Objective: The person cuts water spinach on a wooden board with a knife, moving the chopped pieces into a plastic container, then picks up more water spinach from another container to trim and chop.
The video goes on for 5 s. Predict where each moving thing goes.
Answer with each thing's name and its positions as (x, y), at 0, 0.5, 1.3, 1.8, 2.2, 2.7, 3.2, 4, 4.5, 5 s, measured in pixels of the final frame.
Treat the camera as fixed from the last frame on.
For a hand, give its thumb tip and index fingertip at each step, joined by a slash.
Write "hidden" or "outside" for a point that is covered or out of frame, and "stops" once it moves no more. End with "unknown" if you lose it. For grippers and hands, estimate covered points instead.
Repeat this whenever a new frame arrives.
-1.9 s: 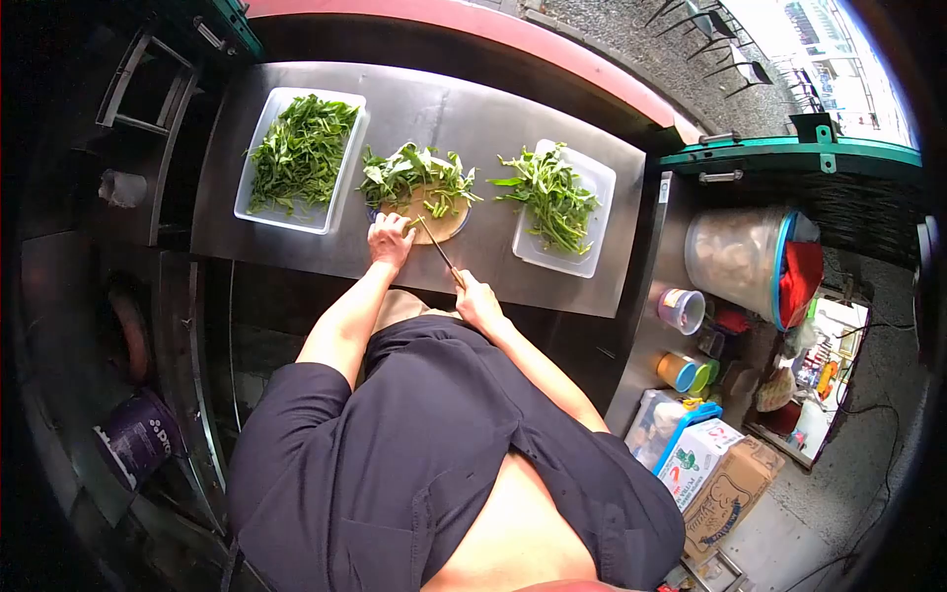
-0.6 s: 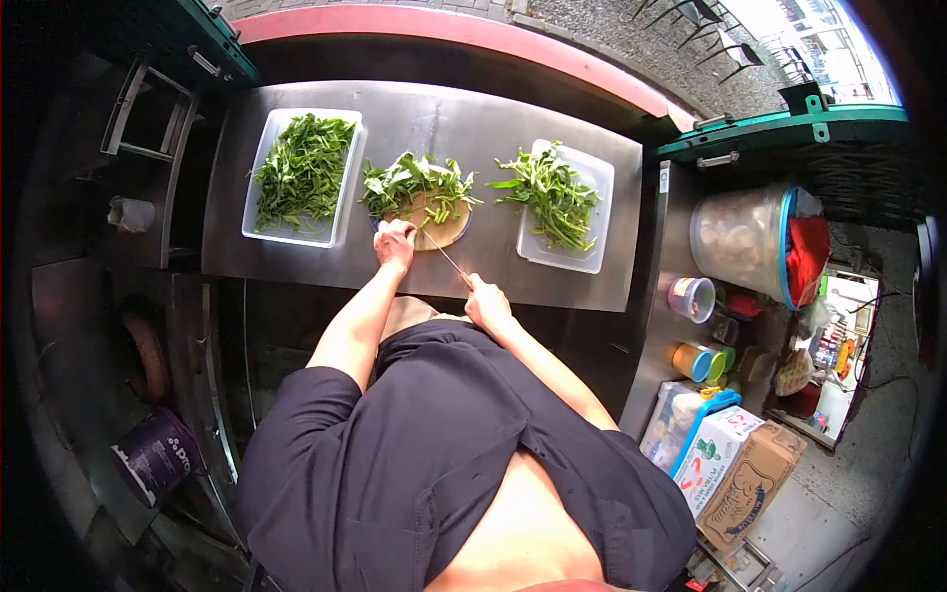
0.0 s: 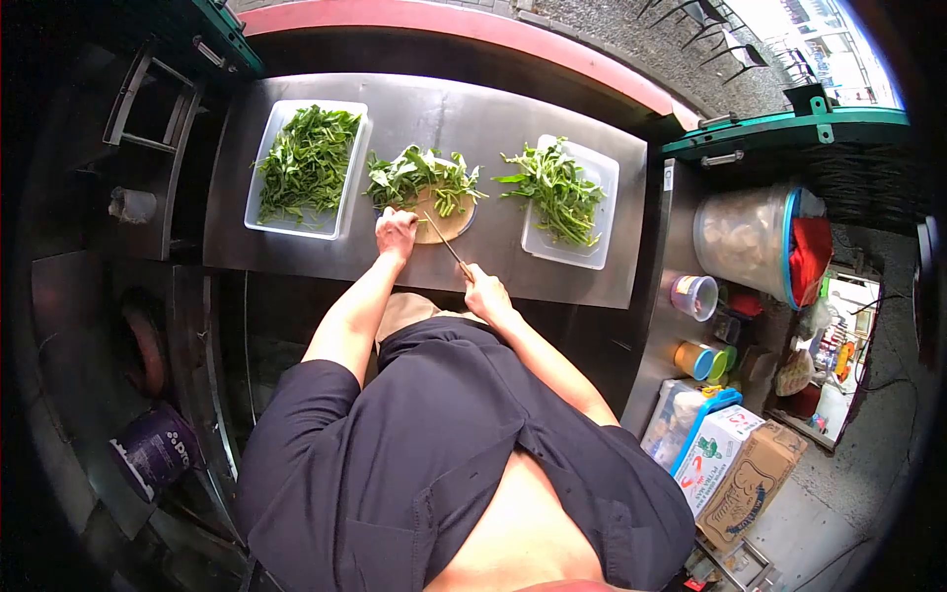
knife with wooden handle: (451, 249) (451, 247) (506, 229) stops
pile of chopped water spinach: (423, 179) (423, 179) (423, 179) (420, 178) (417, 179) (412, 182) (410, 175) stops
left hand: (416, 224)/(415, 220) (416, 222)/(411, 219) (425, 263)/(427, 241) (424, 247)/(422, 217) (404, 229)/(405, 213) (399, 213)/(401, 209) (391, 213)/(395, 208) (390, 202)/(392, 180) (372, 190)/(377, 184) (393, 216)/(397, 207)
right hand: (467, 281)/(469, 273) (464, 281)/(464, 270) (504, 275)/(520, 253) (459, 202)/(467, 178) (442, 217)/(453, 192) (417, 209)/(430, 184) (435, 193)/(439, 176) (415, 174)/(421, 165) (436, 195)/(448, 184) (423, 189)/(424, 184)

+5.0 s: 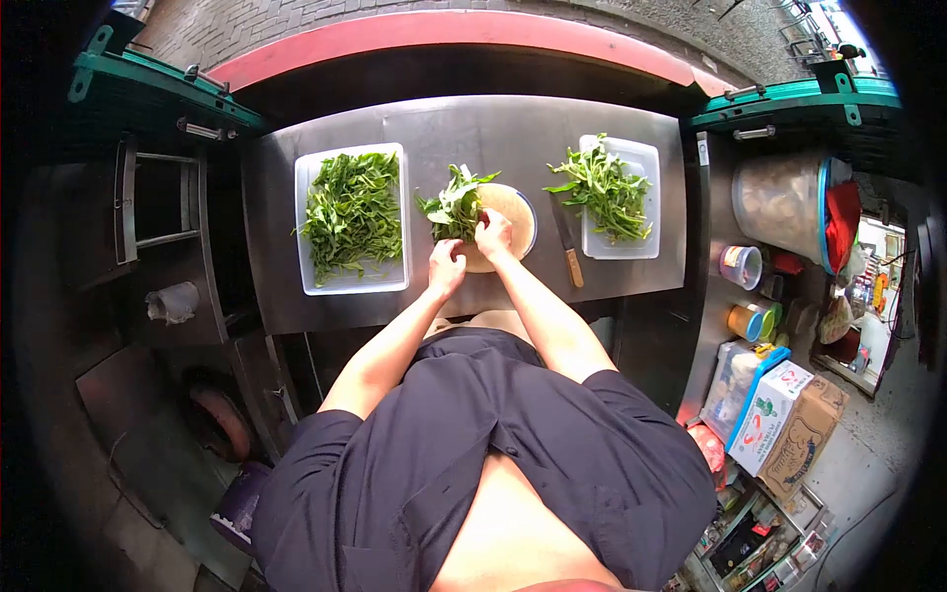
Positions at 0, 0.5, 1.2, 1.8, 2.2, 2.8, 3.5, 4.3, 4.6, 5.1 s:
left hand: (459, 254)/(460, 243) (460, 271)/(461, 251) (439, 214)/(427, 200) (463, 239)/(449, 202) (463, 246)/(452, 204) (460, 229)/(464, 201) (465, 233)/(452, 191) (475, 263)/(476, 240) (464, 270)/(465, 249) (517, 286)/(523, 278)
right hand: (481, 219)/(480, 213) (478, 234)/(487, 204) (480, 233)/(488, 202) (498, 209)/(498, 183) (479, 216)/(461, 188) (488, 214)/(469, 192) (483, 227)/(490, 183) (479, 237)/(475, 228) (497, 241)/(498, 234) (541, 282)/(534, 278)

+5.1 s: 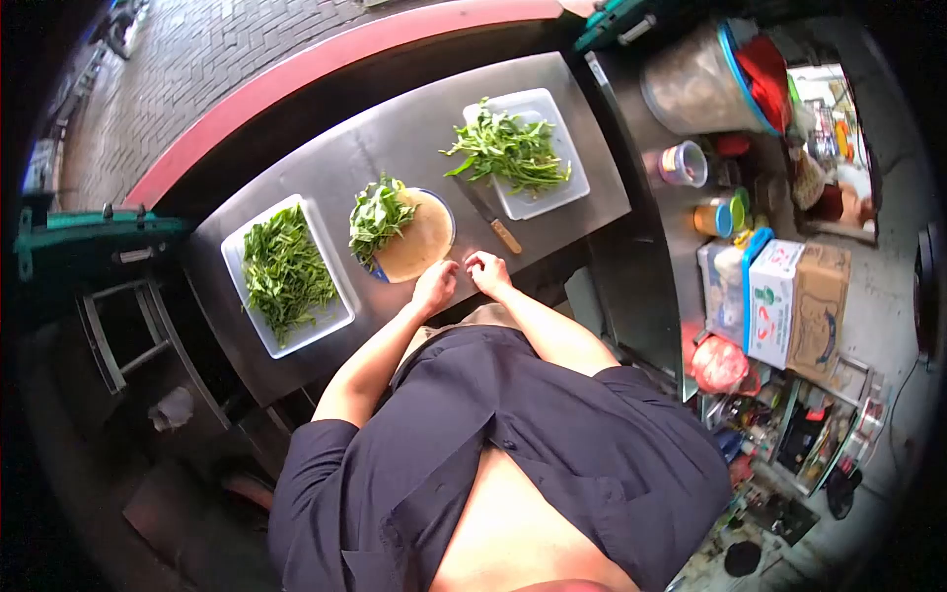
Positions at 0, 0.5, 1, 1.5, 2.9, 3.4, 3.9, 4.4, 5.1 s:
leafy water spinach stalk: hidden hidden hidden (532, 160) (546, 174) (533, 171) (458, 196) (420, 233) (432, 201)
left hand: (452, 277)/(456, 267) (498, 243)/(500, 234) (518, 228)/(518, 220) (520, 217)/(520, 211) (551, 198)/(543, 194) (540, 194)/(535, 189) (468, 238)/(463, 233) (431, 266)/(425, 262) (436, 236)/(430, 230)
right hand: (475, 264)/(468, 262) (549, 199)/(548, 190) (546, 183)/(546, 171) (556, 164)/(554, 161) (551, 204)/(553, 190) (549, 201)/(543, 201) (482, 236)/(478, 233) (456, 266)/(453, 255) (499, 252)/(506, 237)

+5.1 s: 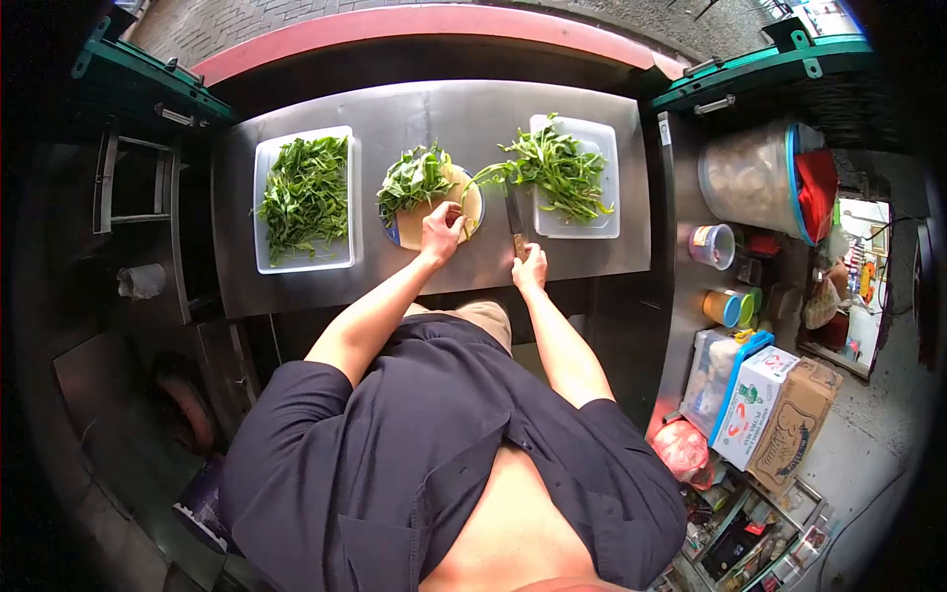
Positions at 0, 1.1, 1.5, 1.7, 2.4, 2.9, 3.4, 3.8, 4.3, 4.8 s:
knife with wooden handle: (515, 226) (465, 257) (466, 258) (467, 257) (464, 257) (478, 251) (474, 245) (485, 244) (490, 238) (497, 239)
leafy water spinach stalk: (473, 182) (464, 182) (463, 181) (463, 179) (462, 181) (463, 181) (458, 181) (461, 181) (435, 186) (445, 190)
left hand: (464, 216)/(461, 208) (443, 221)/(438, 220) (442, 220)/(438, 220) (440, 220)/(437, 220) (441, 221)/(438, 220) (442, 221)/(440, 221) (444, 220)/(439, 220) (447, 217)/(436, 218) (446, 225)/(441, 217) (447, 232)/(443, 226)
right hand: (515, 259)/(527, 248) (480, 286)/(481, 282) (480, 284)/(484, 284) (479, 284)/(483, 283) (476, 287)/(482, 288) (490, 280)/(497, 279) (489, 273)/(494, 272) (500, 273)/(504, 271) (508, 266)/(509, 263) (516, 264)/(518, 263)

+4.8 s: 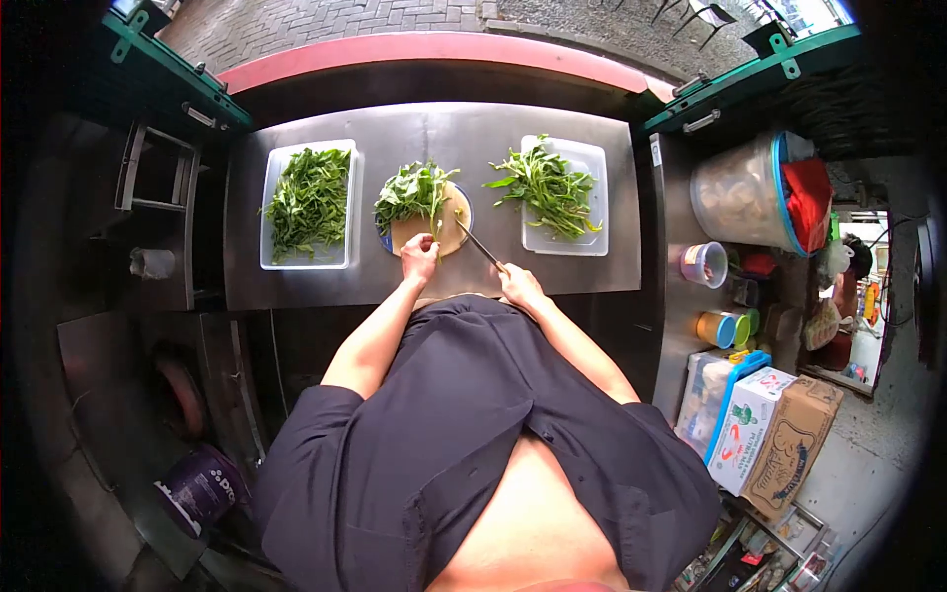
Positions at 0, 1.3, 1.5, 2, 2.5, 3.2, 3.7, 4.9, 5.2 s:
knife with wooden handle: (482, 250) (455, 270) (455, 267) (457, 272) (464, 261) (478, 251) (479, 248) (467, 246) (467, 246)
left hand: (436, 241)/(432, 235) (434, 241)/(434, 242) (435, 241)/(434, 242) (436, 241)/(434, 241) (436, 241)/(434, 242) (452, 229)/(444, 222) (447, 233)/(446, 230) (408, 241)/(410, 239) (421, 237)/(419, 236)
right hand: (499, 274)/(502, 274) (467, 293)/(473, 294) (468, 292)/(474, 293) (468, 303)/(475, 301) (472, 291)/(479, 291) (490, 276)/(495, 275) (493, 274)/(497, 272) (477, 273)/(481, 272) (475, 273)/(480, 272)

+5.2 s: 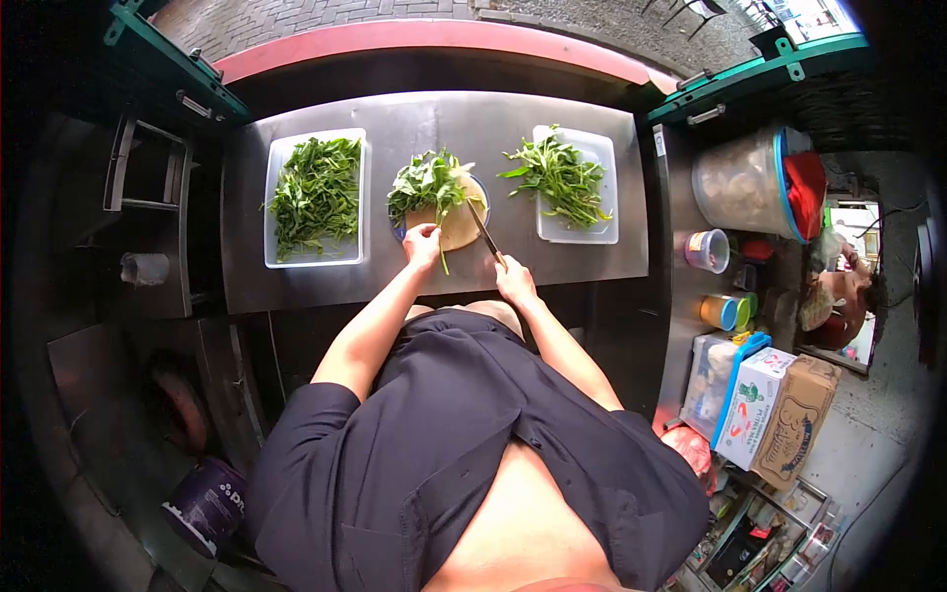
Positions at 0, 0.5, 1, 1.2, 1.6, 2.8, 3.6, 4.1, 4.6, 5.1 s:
knife with wooden handle: (487, 237) (474, 260) (472, 259) (474, 258) (472, 258) (488, 249) (497, 245) (478, 252) (473, 256) (467, 249)
leafy water spinach stalk: (444, 200) (445, 212) (445, 215) (445, 216) (444, 219) (445, 221) (441, 218) (448, 227) (443, 230) (439, 233)
right hand: (497, 264)/(500, 263) (487, 289)/(490, 288) (484, 284)/(488, 283) (487, 282)/(491, 281) (485, 281)/(489, 281) (504, 273)/(508, 270) (509, 270)/(514, 269) (492, 272)/(497, 272) (484, 275)/(490, 274) (483, 269)/(489, 269)

